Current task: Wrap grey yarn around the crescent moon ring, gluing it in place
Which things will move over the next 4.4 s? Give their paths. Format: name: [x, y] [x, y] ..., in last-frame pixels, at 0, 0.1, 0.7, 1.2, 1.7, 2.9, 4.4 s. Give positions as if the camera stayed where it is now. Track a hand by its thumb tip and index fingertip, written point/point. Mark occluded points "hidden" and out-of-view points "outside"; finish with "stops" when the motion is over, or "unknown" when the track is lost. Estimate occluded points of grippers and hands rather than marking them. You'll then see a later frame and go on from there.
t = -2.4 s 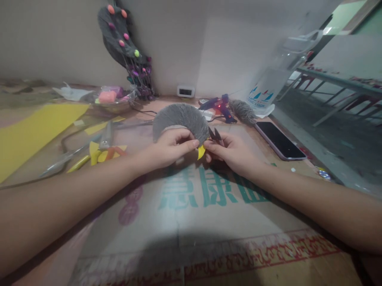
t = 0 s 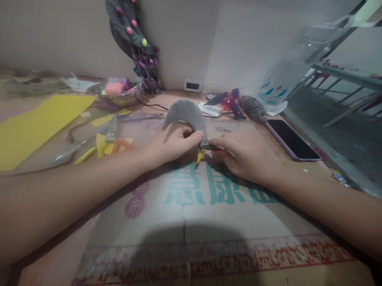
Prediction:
pink thread snips: [215, 147] [216, 147] [214, 149] [217, 146] [213, 150] [211, 150] [230, 138]
left hand: [204, 133]/[185, 149] [203, 134]/[186, 149] [204, 135]/[189, 152] [201, 135]/[186, 150] [200, 138]/[188, 153] [198, 140]/[188, 151] [210, 142]/[201, 149]
right hand: [215, 148]/[207, 146] [215, 148]/[208, 146] [213, 149]/[207, 149] [216, 149]/[210, 145] [213, 151]/[205, 148] [211, 152]/[207, 149] [211, 142]/[217, 145]

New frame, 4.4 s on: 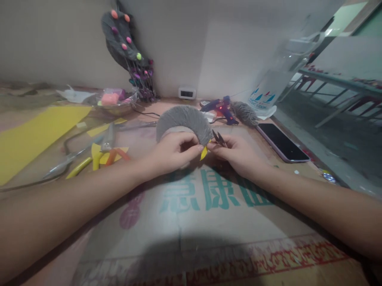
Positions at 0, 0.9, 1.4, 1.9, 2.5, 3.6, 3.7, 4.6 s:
grey yarn-wrapped crescent moon with yellow tip: [187, 117] [187, 118] [184, 124] [179, 119] stops
pink thread snips: [222, 143] [222, 142] [222, 149] [214, 148] [211, 152] stops
left hand: [203, 148]/[195, 155] [206, 152]/[197, 157] [203, 139]/[194, 158] [198, 137]/[186, 155] [198, 138]/[185, 156] stops
right hand: [203, 148]/[210, 151] [206, 147]/[211, 152] [200, 154]/[200, 159] [213, 153]/[202, 144] [210, 155]/[204, 153] [209, 156]/[205, 156] stops

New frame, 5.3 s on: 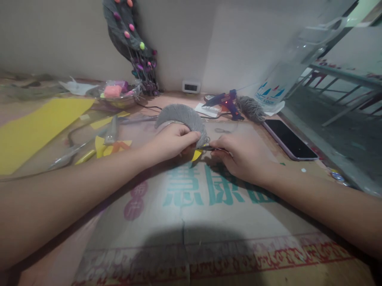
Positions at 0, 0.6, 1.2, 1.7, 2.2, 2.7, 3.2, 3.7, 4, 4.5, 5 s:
pink thread snips: [213, 149] [213, 149] [212, 150] [219, 142] [214, 146] [213, 147] [213, 147] [214, 146] [213, 148] [213, 148] [223, 145]
right hand: [214, 150]/[210, 150] [212, 151]/[208, 149] [212, 151]/[208, 152] [215, 147]/[213, 141] [214, 150]/[210, 147] stops

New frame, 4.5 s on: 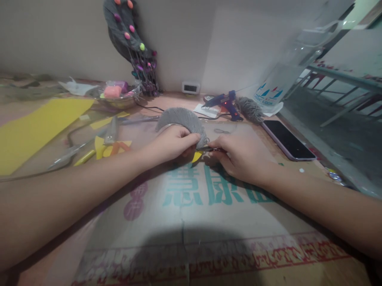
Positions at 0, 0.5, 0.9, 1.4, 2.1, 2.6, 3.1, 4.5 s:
grey yarn-wrapped crescent moon with yellow tip: [183, 117] [181, 112] [189, 114] [191, 114] [192, 115] [194, 114] [201, 102] [185, 100]
pink thread snips: [212, 149] [222, 145] [227, 140] [227, 138] [227, 138] [232, 133] [227, 143] [211, 153]
left hand: [199, 137]/[187, 155] [201, 129]/[189, 148] [207, 139]/[196, 150] [205, 145]/[197, 152] [207, 143]/[199, 149] [204, 143]/[196, 148] [207, 138]/[196, 139] [199, 121]/[197, 130]
right hand: [211, 150]/[209, 151] [207, 148]/[209, 149] [208, 141]/[211, 147] [207, 141]/[213, 146] [208, 139]/[214, 145] [216, 134]/[215, 128] [211, 143]/[211, 148] [204, 163]/[201, 152]

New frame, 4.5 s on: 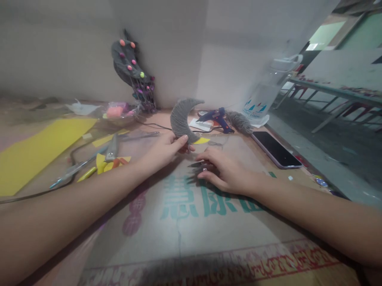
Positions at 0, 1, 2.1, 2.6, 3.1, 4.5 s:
grey yarn-wrapped crescent moon with yellow tip: [179, 119] [179, 125] [169, 118] [180, 124] [179, 122] [177, 122]
pink thread snips: [204, 165] [207, 177] stops
blue hot glue gun: [215, 115] [215, 115] [215, 115] [215, 115] [224, 111] hidden
left hand: [192, 136]/[191, 144] [199, 148]/[195, 150] [191, 137]/[188, 147] [186, 130]/[182, 145] stops
right hand: [198, 175]/[196, 164] [198, 154]/[197, 155] [228, 129]/[225, 123] [214, 124]/[216, 122] [219, 120]/[218, 120] unknown

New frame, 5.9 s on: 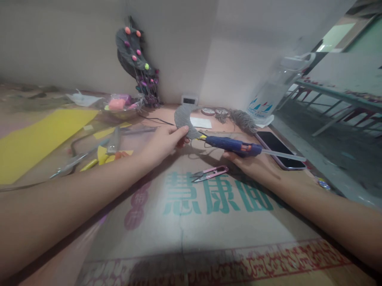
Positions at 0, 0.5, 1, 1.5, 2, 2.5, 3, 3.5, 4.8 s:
blue hot glue gun: [233, 145] [233, 146] [233, 146] [234, 143] [234, 142] [237, 139] [239, 135] [230, 113] [218, 113]
right hand: [221, 152]/[226, 154] [220, 153]/[225, 154] [221, 151]/[222, 153] [223, 150]/[224, 151] [223, 148]/[224, 146] unknown

